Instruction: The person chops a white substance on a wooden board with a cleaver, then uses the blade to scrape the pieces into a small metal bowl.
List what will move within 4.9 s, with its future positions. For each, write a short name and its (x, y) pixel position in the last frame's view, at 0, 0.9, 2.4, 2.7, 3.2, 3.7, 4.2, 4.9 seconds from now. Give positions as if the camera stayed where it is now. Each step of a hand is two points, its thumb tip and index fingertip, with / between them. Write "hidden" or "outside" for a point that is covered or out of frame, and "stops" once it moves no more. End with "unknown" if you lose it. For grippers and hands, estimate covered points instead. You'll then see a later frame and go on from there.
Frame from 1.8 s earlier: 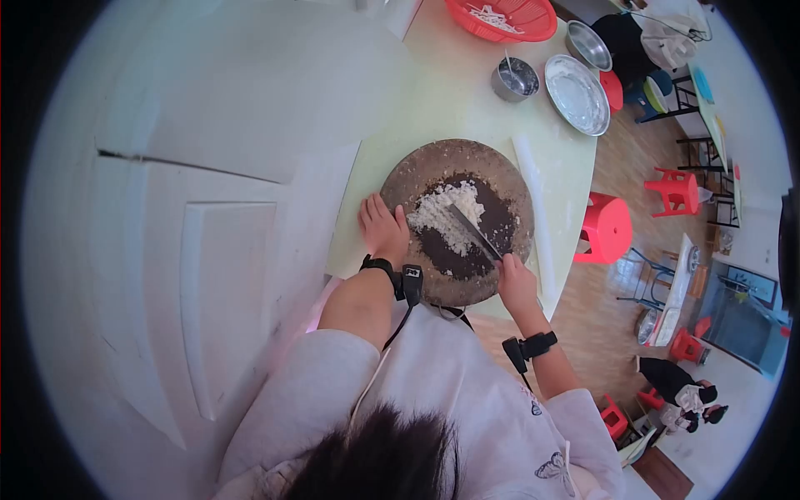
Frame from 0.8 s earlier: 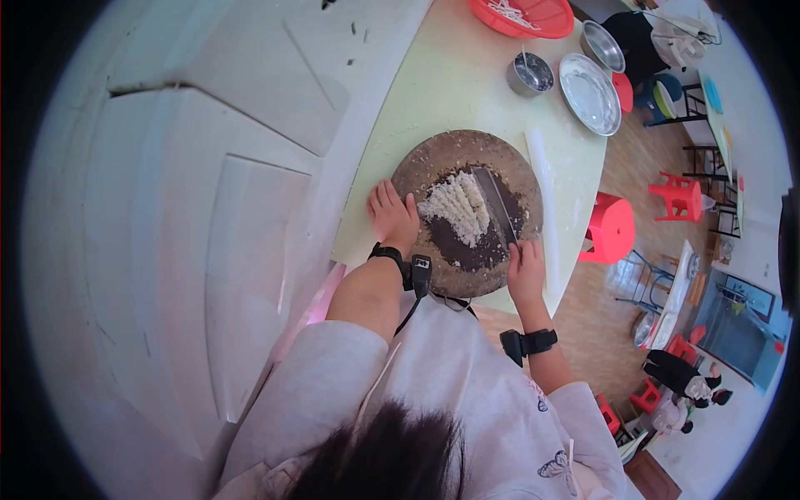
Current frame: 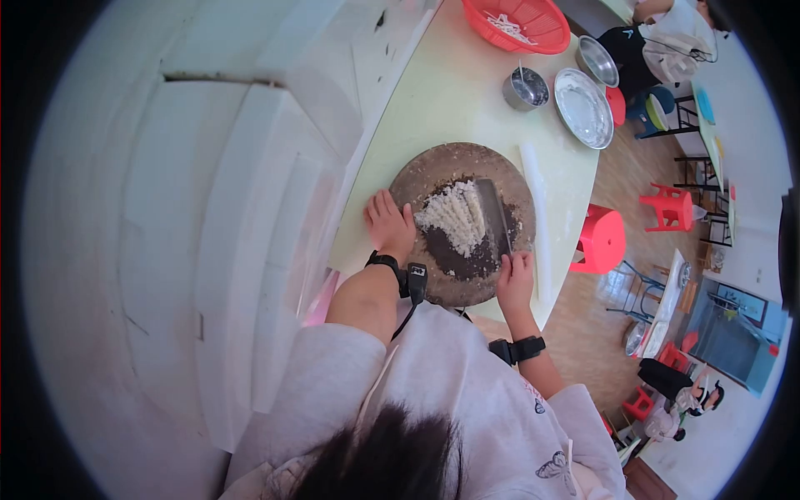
steel cleaver: (494, 217) (493, 216) (493, 202) (490, 202) (481, 203) (473, 204) (470, 205) (467, 210)
right hand: (505, 257)/(509, 257) (503, 254)/(505, 256) (497, 241)/(500, 240) (497, 239)/(500, 239) (489, 241)/(493, 237) (484, 242)/(488, 239) (487, 241)/(490, 235) (485, 245)/(488, 241)

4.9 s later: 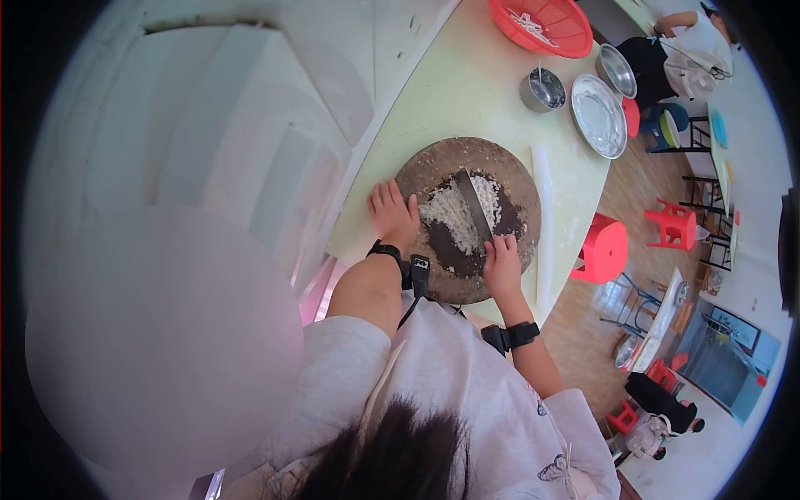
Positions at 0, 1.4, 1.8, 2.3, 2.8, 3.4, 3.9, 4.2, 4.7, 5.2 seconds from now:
steel cleaver: (474, 207) (478, 227) (486, 223) (495, 221) (490, 221) (488, 218) (498, 213) (502, 205) (505, 198) (475, 215)
left hand: (412, 197)/(390, 179) (412, 198)/(393, 181) (413, 200)/(393, 183) (432, 230)/(395, 196) (436, 261)/(395, 193) stops
right hand: (488, 245)/(492, 241) (486, 267)/(491, 268) (494, 263)/(500, 263) (499, 259)/(504, 256) (493, 260)/(498, 257) (501, 256)/(505, 253) (508, 248)/(512, 249) (512, 238)/(517, 239) (515, 231)/(518, 235) (490, 249)/(494, 250)

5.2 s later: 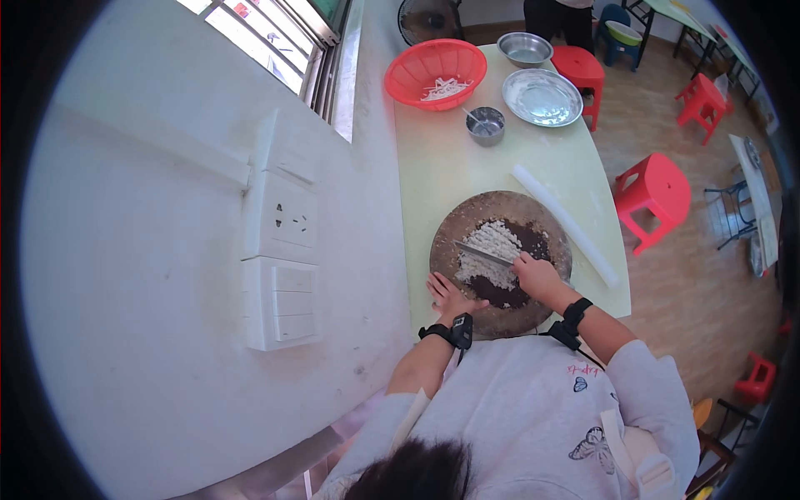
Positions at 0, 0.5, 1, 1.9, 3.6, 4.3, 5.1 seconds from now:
steel cleaver: (486, 255) (478, 264) (474, 269) (491, 268) (487, 254) (492, 254) (495, 249)
right hand: (514, 271)/(520, 270) (509, 279)/(515, 276) (508, 283)/(513, 279) (525, 284)/(528, 281) (521, 271)/(523, 269) stops

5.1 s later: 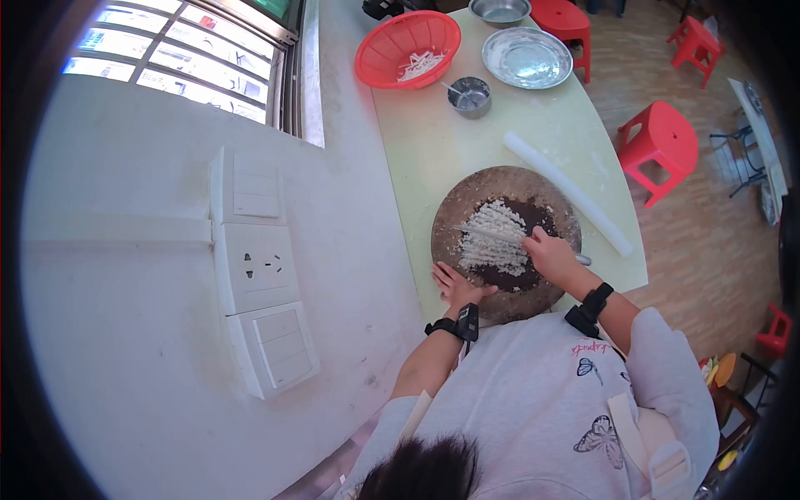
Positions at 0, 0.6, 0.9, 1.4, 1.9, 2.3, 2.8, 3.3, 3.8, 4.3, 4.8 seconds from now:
steel cleaver: (495, 235) (501, 231) (505, 232) (502, 217) (501, 209) (503, 209) (504, 201) (522, 178) (499, 225) (498, 239) (497, 240)
right hand: (527, 251)/(529, 247) (532, 246)/(536, 244) (533, 244)/(540, 243) (533, 234)/(542, 234) (533, 227)/(543, 227) (534, 227)/(543, 227) (535, 220)/(544, 220) (541, 195)/(552, 199) (530, 235)/(541, 235) (529, 254)/(537, 253) (527, 252)/(536, 249)

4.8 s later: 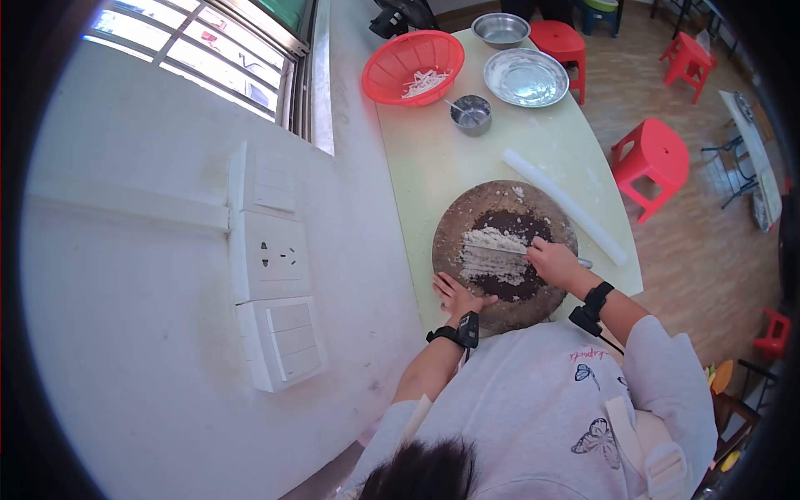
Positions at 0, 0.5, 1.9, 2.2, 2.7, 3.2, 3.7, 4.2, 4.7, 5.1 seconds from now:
steel cleaver: (498, 249) (530, 216) (496, 238) (495, 232) (509, 224) (518, 277) (515, 228) (522, 224) (492, 250) (489, 254)
right hand: (527, 261)/(536, 258) (548, 231)/(556, 236) (527, 254)/(533, 250) (526, 252)/(530, 247) (532, 232)/(541, 234) (555, 279)/(563, 273) (545, 246)/(551, 242) (540, 241)/(546, 245) (525, 267)/(531, 262) (522, 268)/(525, 262)

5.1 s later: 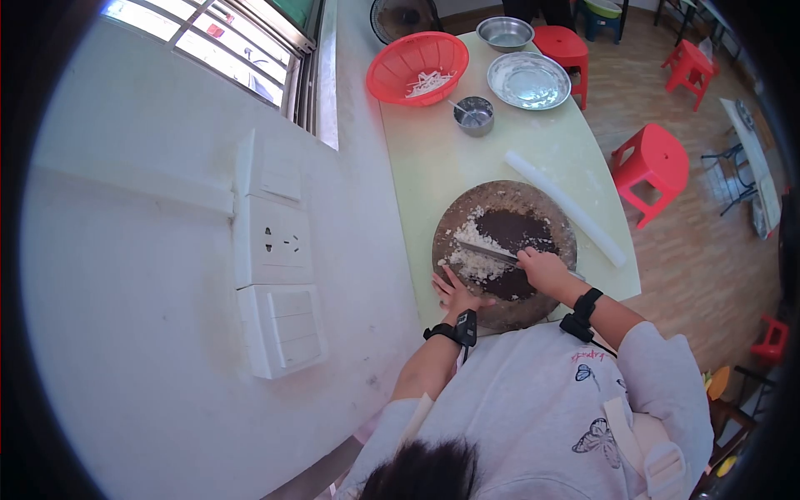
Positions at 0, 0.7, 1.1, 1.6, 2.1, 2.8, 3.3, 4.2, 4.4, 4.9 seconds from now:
steel cleaver: (489, 252) (489, 236) (495, 228) (492, 204) (447, 229) (484, 256) (506, 235) (492, 257) (491, 259) (502, 260)
pile of chopped white food: (476, 257) (476, 257) (476, 257) (476, 257) (476, 256) (492, 267) (496, 260) stops
left hand: (494, 303)/(441, 268) (494, 303)/(448, 262) (491, 303)/(458, 269) (450, 300)/(434, 287) (441, 337)/(429, 328) (446, 335)/(435, 327) (458, 285)/(441, 272) (464, 283)/(437, 273) stops
right hand: (521, 267)/(525, 261) (519, 248)/(522, 244) (525, 238)/(530, 235) (507, 207)/(515, 201) (456, 223)/(467, 210) (497, 241)/(498, 225) (541, 246)/(534, 241) (524, 273)/(529, 268) (522, 275)/(529, 271) (535, 273)/(531, 263)

